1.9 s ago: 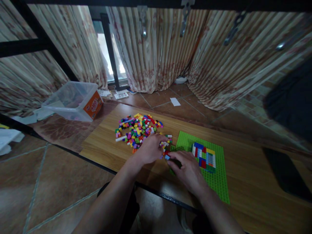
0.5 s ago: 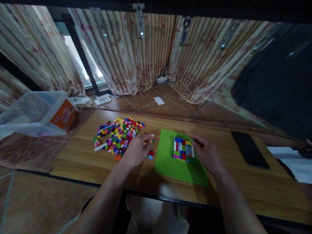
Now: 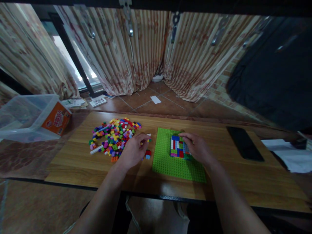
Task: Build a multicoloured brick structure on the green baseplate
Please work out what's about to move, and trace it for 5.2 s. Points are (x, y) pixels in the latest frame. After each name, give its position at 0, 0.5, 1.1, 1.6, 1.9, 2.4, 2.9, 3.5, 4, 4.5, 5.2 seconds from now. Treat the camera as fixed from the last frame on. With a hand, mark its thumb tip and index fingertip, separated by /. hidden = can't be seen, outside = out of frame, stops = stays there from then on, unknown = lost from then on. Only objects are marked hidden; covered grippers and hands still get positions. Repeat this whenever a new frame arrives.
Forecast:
red brick: (149, 153) (149, 153) (149, 153) (149, 153) (149, 153) (149, 153) (150, 152) (192, 138) (188, 139) (187, 139) (185, 140)
right hand: (184, 138)/(178, 136) (184, 139)/(178, 137) (183, 139)/(178, 138) (186, 138)/(180, 135) (188, 139)/(185, 137) (152, 157)/(146, 154) (151, 154)/(146, 152) (194, 141)/(190, 138) (189, 141)/(185, 139) (187, 142)/(184, 139) (193, 137)/(191, 133)

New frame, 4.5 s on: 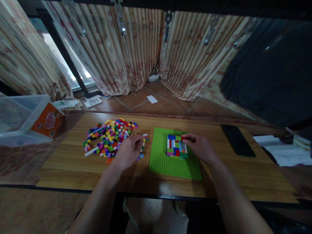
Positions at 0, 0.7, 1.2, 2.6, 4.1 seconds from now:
small light blue brick: (141, 156) (141, 156) (141, 156) (143, 143) (176, 141)
left hand: (141, 141)/(146, 142) (143, 141)/(148, 141) (140, 139)/(145, 138) (145, 147)/(147, 147) (157, 150)/(158, 148)
right hand: (183, 140)/(181, 138) (189, 136)/(187, 131) (173, 138)/(170, 135) (180, 134)/(176, 130) (177, 143)/(177, 141)

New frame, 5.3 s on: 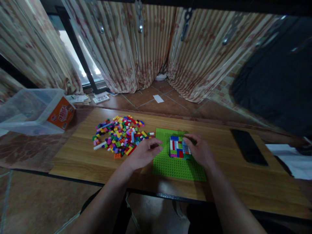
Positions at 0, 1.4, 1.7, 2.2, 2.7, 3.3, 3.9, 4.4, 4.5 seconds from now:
left hand: (163, 149)/(164, 147) (151, 135)/(150, 133) (140, 132)/(140, 131) (129, 143)/(137, 136) (132, 143)/(141, 136) (132, 140)/(139, 132) (104, 134)/(107, 125) (109, 146)/(112, 142) (112, 148)/(115, 143)
right hand: (185, 138)/(183, 137) (208, 130)/(199, 131) (200, 131)/(193, 133) (195, 134)/(191, 135) (197, 133)/(191, 135) (193, 134)/(188, 136) (190, 138)/(188, 139) (188, 139)/(187, 141) (188, 140)/(186, 142)

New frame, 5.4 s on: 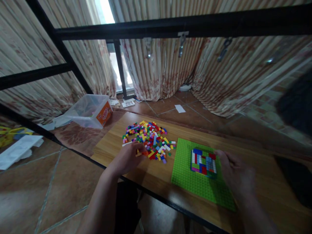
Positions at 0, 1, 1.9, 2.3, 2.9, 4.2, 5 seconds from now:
orange brick: (139, 153) (209, 165) (217, 161) (215, 160) stops
left hand: (145, 157)/(146, 156) (211, 169)/(211, 153) (201, 159)/(201, 157) (200, 159)/(200, 158) (196, 158)/(198, 156) (151, 130)/(153, 129) (154, 148)/(161, 149)
right hand: (219, 154)/(215, 155) (212, 170)/(204, 159) (215, 164)/(212, 157) (218, 162)/(215, 155) (216, 154)/(212, 153) (231, 154)/(222, 156) (217, 151)/(216, 153)

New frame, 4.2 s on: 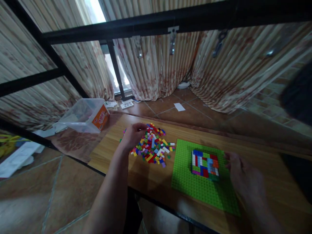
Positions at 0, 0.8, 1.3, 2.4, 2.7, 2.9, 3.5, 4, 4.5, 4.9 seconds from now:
long light blue brick: (153, 143) (153, 143) (153, 143) (153, 143) (160, 145) (166, 147) (187, 154) (197, 156) (200, 157) (202, 157)
left hand: (148, 132)/(150, 132) (152, 152)/(159, 152) (156, 148)/(157, 149) (145, 140)/(150, 136) (150, 144)/(148, 143) (150, 144)/(148, 144) (185, 157)/(187, 161) (193, 156)/(197, 159) (197, 155)/(196, 156) (198, 154)/(195, 154)
right hand: (232, 154)/(224, 156) (218, 152)/(217, 153) (222, 151)/(220, 153) (217, 154)/(215, 154) (216, 153)/(215, 154) (217, 153)/(214, 153) (219, 151)/(214, 149) (216, 154)/(211, 152) (207, 157)/(205, 154) (207, 154)/(204, 151)

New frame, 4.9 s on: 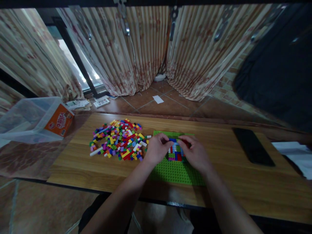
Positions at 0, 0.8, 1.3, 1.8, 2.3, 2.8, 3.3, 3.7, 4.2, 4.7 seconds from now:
small light blue brick: hidden hidden hidden hidden hidden (133, 138) (150, 149) (162, 149) (174, 146) (171, 145)
left hand: (172, 143)/(169, 143) (167, 137)/(167, 142) (140, 125)/(140, 129) (126, 127)/(127, 131) (126, 146)/(132, 143) (131, 142)/(135, 141) (152, 151)/(157, 145) (163, 150)/(167, 145) (165, 151)/(169, 148) (164, 156)/(171, 155)
right hand: (180, 141)/(177, 139) (190, 133)/(185, 136) (194, 132)/(189, 135) (148, 160)/(144, 157) (142, 161)/(139, 161) (143, 157)/(139, 157) (155, 152)/(155, 143) (163, 152)/(160, 147) (175, 148)/(174, 146) (171, 148)/(171, 144)

